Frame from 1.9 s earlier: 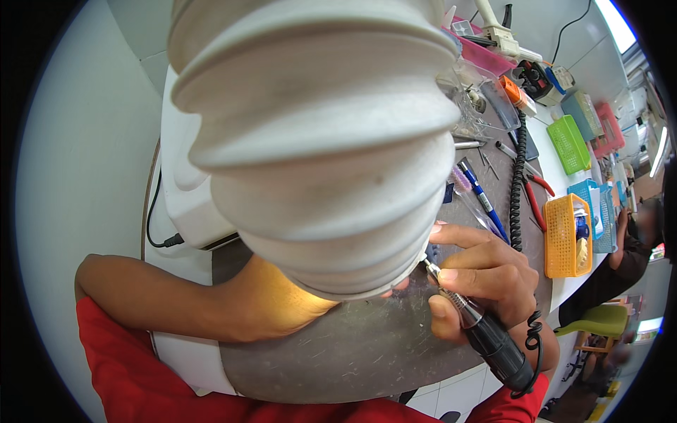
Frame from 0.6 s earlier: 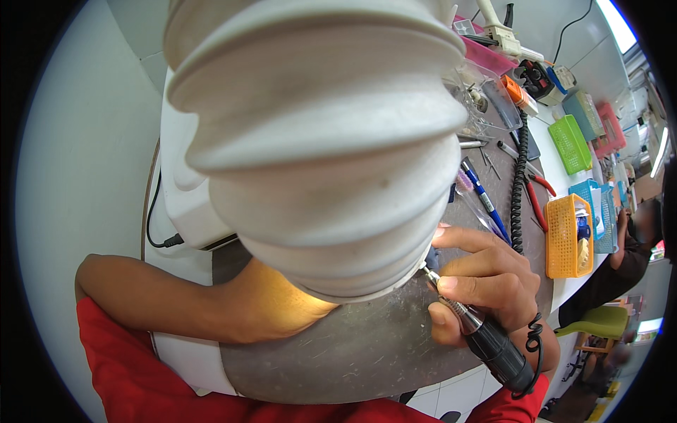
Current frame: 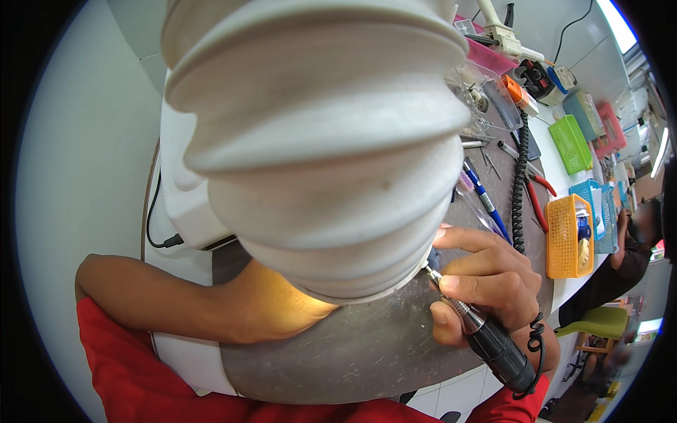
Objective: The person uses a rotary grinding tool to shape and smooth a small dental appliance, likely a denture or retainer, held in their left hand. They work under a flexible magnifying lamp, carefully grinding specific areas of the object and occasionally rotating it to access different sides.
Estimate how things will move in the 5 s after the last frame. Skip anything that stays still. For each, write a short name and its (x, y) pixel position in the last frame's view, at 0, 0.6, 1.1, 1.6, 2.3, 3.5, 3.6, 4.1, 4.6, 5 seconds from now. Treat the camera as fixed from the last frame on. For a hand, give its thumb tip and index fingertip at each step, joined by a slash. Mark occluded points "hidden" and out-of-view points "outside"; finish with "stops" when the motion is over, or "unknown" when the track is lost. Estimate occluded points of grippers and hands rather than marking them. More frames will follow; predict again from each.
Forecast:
black and silver rotary grinding handpiece: (486, 337) (488, 334) (487, 331) (485, 330) (496, 331) (490, 324) stops
left hand: (363, 279)/(372, 260) (364, 281)/(374, 259) (356, 272)/(370, 256) (358, 277)/(370, 263) (357, 269)/(367, 252) (367, 278)/(373, 241) (368, 279)/(375, 244) (380, 281)/(391, 244) (386, 274)/(393, 242) (374, 270)/(385, 244)
right hand: (423, 307)/(449, 285) (427, 306)/(452, 282) (425, 302)/(446, 273) (422, 301)/(445, 276) (436, 308)/(459, 272) (437, 295)/(456, 265) (435, 295)/(454, 266) stops

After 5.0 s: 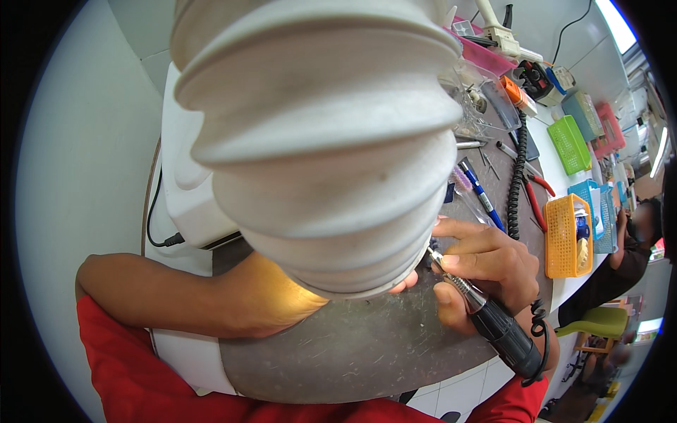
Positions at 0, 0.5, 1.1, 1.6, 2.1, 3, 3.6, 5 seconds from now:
left hand: (373, 270)/(384, 243) (381, 258)/(389, 238) (383, 257)/(393, 240) (393, 267)/(406, 238) (395, 275)/(405, 244) (398, 275)/(409, 242) (392, 277)/(402, 245) (393, 281)/(403, 245)

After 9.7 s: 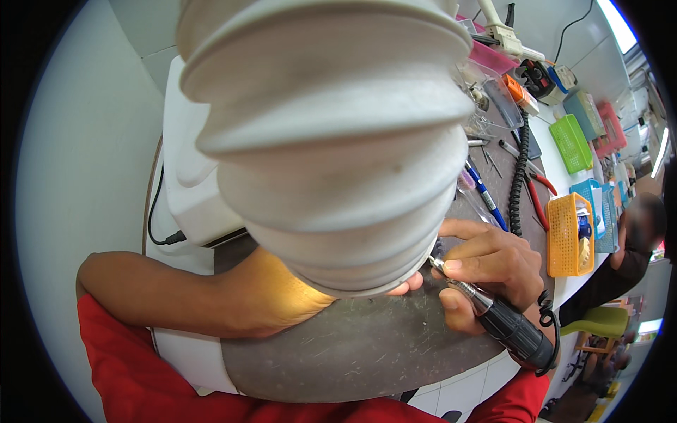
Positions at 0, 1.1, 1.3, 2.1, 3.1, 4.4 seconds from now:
left hand: (394, 275)/(404, 244) (383, 283)/(393, 246) (382, 279)/(390, 244) (412, 261)/(411, 240) (405, 258)/(408, 237) (392, 280)/(402, 251)
right hand: (437, 293)/(453, 265) (431, 297)/(447, 264) (427, 296)/(443, 267) (430, 291)/(446, 262) (429, 295)/(447, 266) (425, 302)/(441, 274)

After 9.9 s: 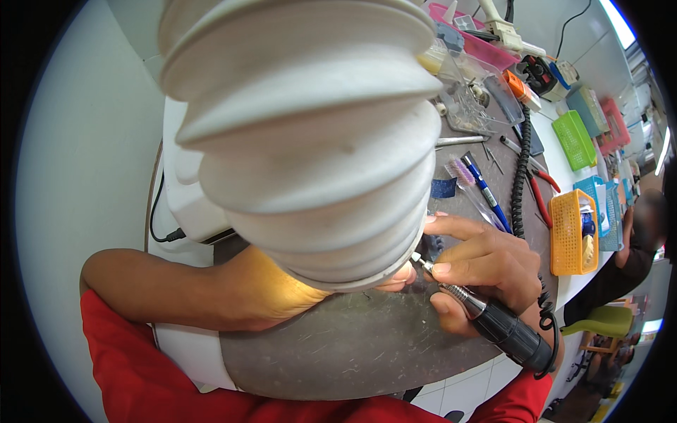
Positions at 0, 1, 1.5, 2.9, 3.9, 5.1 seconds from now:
small dental appliance: hidden hidden (415, 259) (421, 227) hidden hidden
left hand: (389, 277)/(396, 248) (388, 276)/(400, 241) (405, 261)/(408, 241) (390, 240)/(415, 212) unknown
right hand: (422, 300)/(439, 269) (428, 293)/(444, 259) (400, 290)/(438, 256) (444, 288)/(465, 263) (432, 284)/(452, 262) (435, 280)/(452, 255)

